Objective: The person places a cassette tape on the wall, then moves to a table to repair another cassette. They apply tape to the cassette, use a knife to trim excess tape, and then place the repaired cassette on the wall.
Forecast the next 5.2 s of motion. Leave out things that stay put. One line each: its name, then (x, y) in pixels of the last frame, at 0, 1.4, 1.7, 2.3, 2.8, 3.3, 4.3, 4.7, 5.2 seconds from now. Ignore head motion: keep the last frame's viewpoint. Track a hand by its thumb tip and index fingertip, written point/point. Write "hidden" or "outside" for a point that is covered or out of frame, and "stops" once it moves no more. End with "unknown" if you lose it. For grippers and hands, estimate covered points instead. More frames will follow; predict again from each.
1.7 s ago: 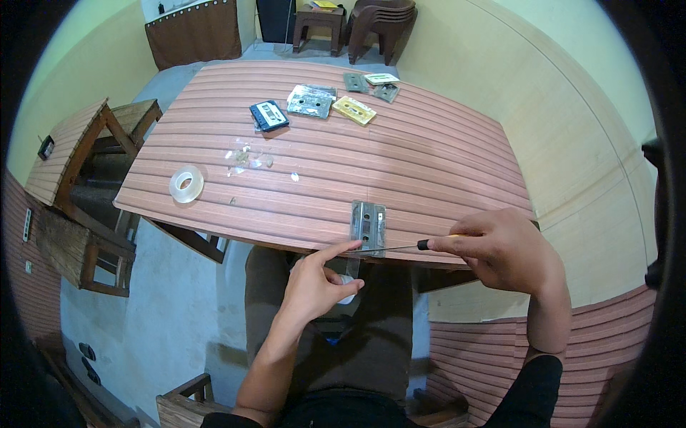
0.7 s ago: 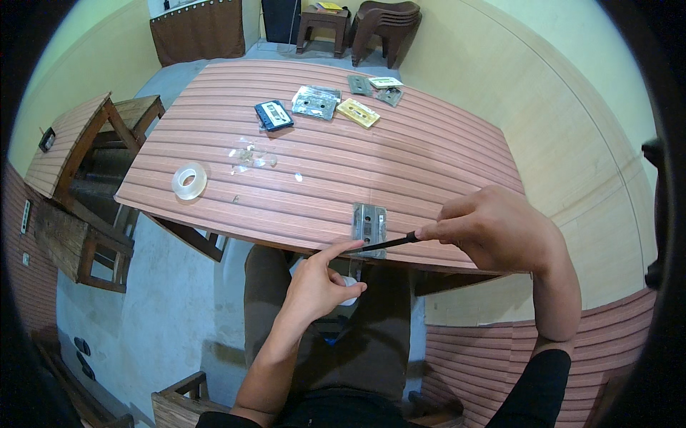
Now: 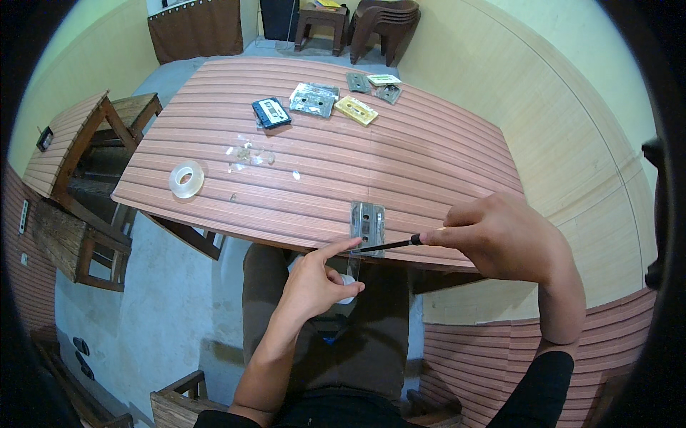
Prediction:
wooden-handled knife: (411, 242) (399, 243) (383, 261) (407, 183) stops
small white tape roll: (345, 289) (335, 292) (331, 297) (317, 260) (348, 267) (373, 281) (365, 284) stops
left hand: (358, 289)/(355, 243) (343, 295)/(354, 240) (344, 299)/(357, 233) (324, 288)/(300, 208) (354, 289)/(334, 238) (373, 297)/(369, 265) (365, 255)/(367, 251) (369, 246)/(367, 239) (369, 247)/(367, 241)
right hand: (461, 244)/(428, 242) (439, 248)/(411, 241) (410, 269)/(392, 263) (425, 215)/(421, 199) (354, 291)/(361, 268) (374, 300)/(378, 286) (363, 283)/(363, 290) (369, 273)/(365, 282) (366, 273)/(362, 282)

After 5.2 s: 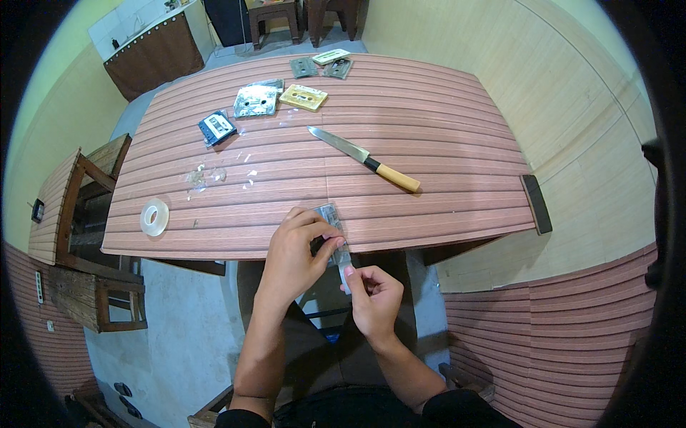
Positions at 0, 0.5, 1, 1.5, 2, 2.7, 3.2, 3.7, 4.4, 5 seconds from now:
left hand: (339, 243)/(336, 237) (338, 234)/(333, 225) (346, 234)/(332, 211) (337, 243)/(336, 230) (336, 221)/(330, 216) (256, 259)/(253, 244) (326, 267)/(321, 249) (344, 259)/(347, 237) (333, 259)/(333, 240) (342, 277)/(330, 246)

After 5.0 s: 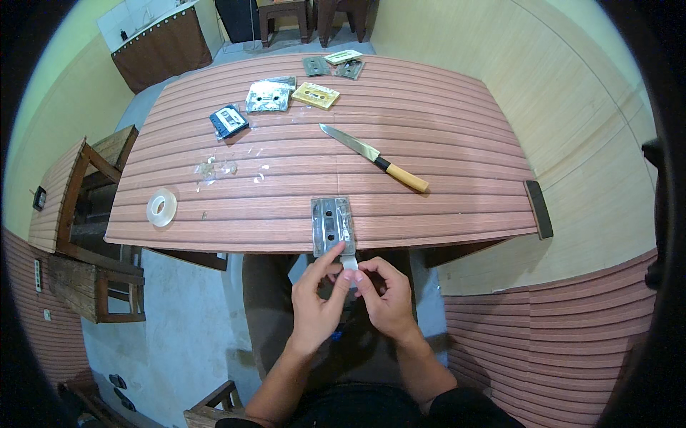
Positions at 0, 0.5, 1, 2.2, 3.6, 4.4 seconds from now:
clear gray cassette tape: (333, 227) (337, 224) (336, 224) (335, 222) (340, 221) (376, 223)
wooden-handled knife: (375, 158) (375, 158) (375, 158) (378, 160) (386, 238) (386, 246)
left hand: (350, 274)/(339, 242) (338, 245)/(333, 228) (338, 241)/(332, 227) (347, 274)/(347, 240) (348, 275)/(347, 230) (354, 266)/(368, 232)
right hand: (352, 275)/(354, 272) (346, 279)/(348, 276) (345, 279)/(349, 276) (402, 188)/(394, 168) (430, 242)/(388, 234) (419, 249)/(390, 242)

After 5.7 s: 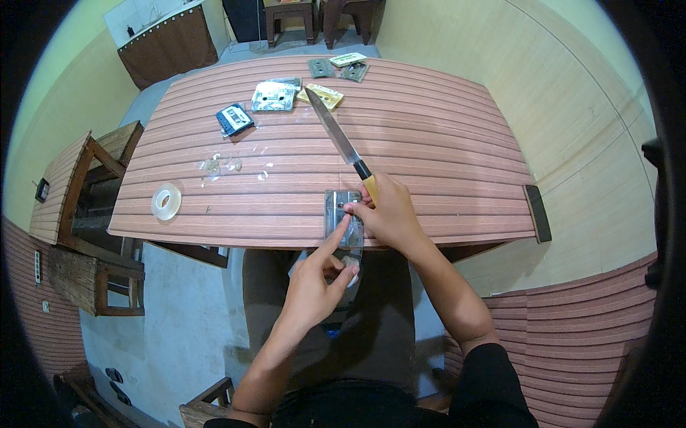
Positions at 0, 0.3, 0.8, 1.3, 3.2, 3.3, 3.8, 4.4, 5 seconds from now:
clear gray cassette tape: (343, 218) (341, 217) (344, 217) (344, 217) (340, 216) (340, 216) (340, 216) (348, 114) (353, 130)
wooden-handled knife: (350, 154) (350, 154) (458, 201) (422, 228) (451, 190) (437, 163) (398, 162) stops
small white tape roll: (350, 273) (352, 275) (352, 279) (351, 280) (340, 286) (319, 247) (256, 182) (251, 177) (251, 177)
left hand: (356, 272)/(346, 220) (355, 270)/(354, 229) (356, 271)/(358, 224) (359, 273)/(358, 225) (342, 280)/(342, 218) (317, 254)/(312, 204) (259, 202)/(264, 174) (344, 111)/(342, 97) (343, 125)/(343, 110)
right hand: (345, 208)/(366, 194) (342, 206)/(362, 193) (486, 216)/(497, 214) (456, 231)/(439, 225) (480, 196)/(471, 180) (466, 180)/(460, 161) (355, 237)/(351, 187) (348, 149)/(353, 81) (350, 140)/(353, 118)

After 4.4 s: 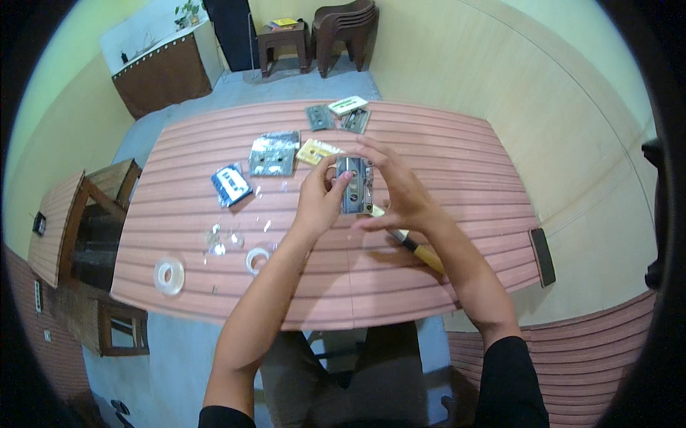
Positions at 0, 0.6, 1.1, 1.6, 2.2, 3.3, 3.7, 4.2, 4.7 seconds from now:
clear gray cassette tape: (355, 185) (359, 199) (371, 199) (375, 200) (378, 193) (380, 202) (379, 205) (389, 182) (383, 184)
left hand: (349, 175)/(346, 156) (348, 191)/(347, 172) (362, 207)/(356, 183) (365, 215)/(366, 196) (354, 201)/(359, 199) (340, 179)/(342, 172) (348, 194)/(350, 180) (339, 191)/(341, 184) (359, 211)/(355, 200)
right hand: (355, 219)/(360, 148) (356, 208)/(357, 180) (355, 211)/(366, 183) (350, 224)/(374, 183) (363, 212)/(378, 174) (389, 171)/(356, 186) (382, 173)/(355, 190) (407, 152)/(379, 159) (408, 155)/(381, 156)

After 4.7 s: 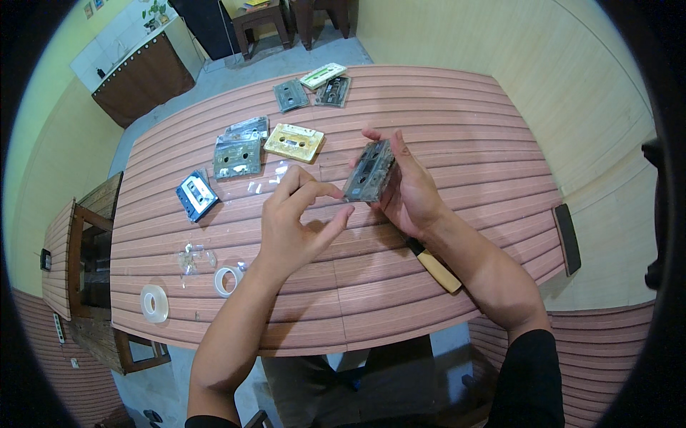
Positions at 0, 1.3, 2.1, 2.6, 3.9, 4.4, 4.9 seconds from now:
clear gray cassette tape: (370, 171) (368, 189) (372, 173) (366, 186) (369, 187) (381, 189) (345, 172)
left hand: (343, 210)/(336, 196) (301, 184)/(297, 182) (347, 210)/(342, 201) (338, 201)/(339, 199) (246, 187)/(241, 179) (248, 189)/(246, 181) (271, 197)/(253, 168)
right hand: (400, 129)/(366, 133) (372, 146)/(341, 149) (373, 137)/(369, 148) (362, 148)/(348, 145) (379, 142)/(343, 159) (401, 157)/(345, 155) (341, 180)/(355, 128)

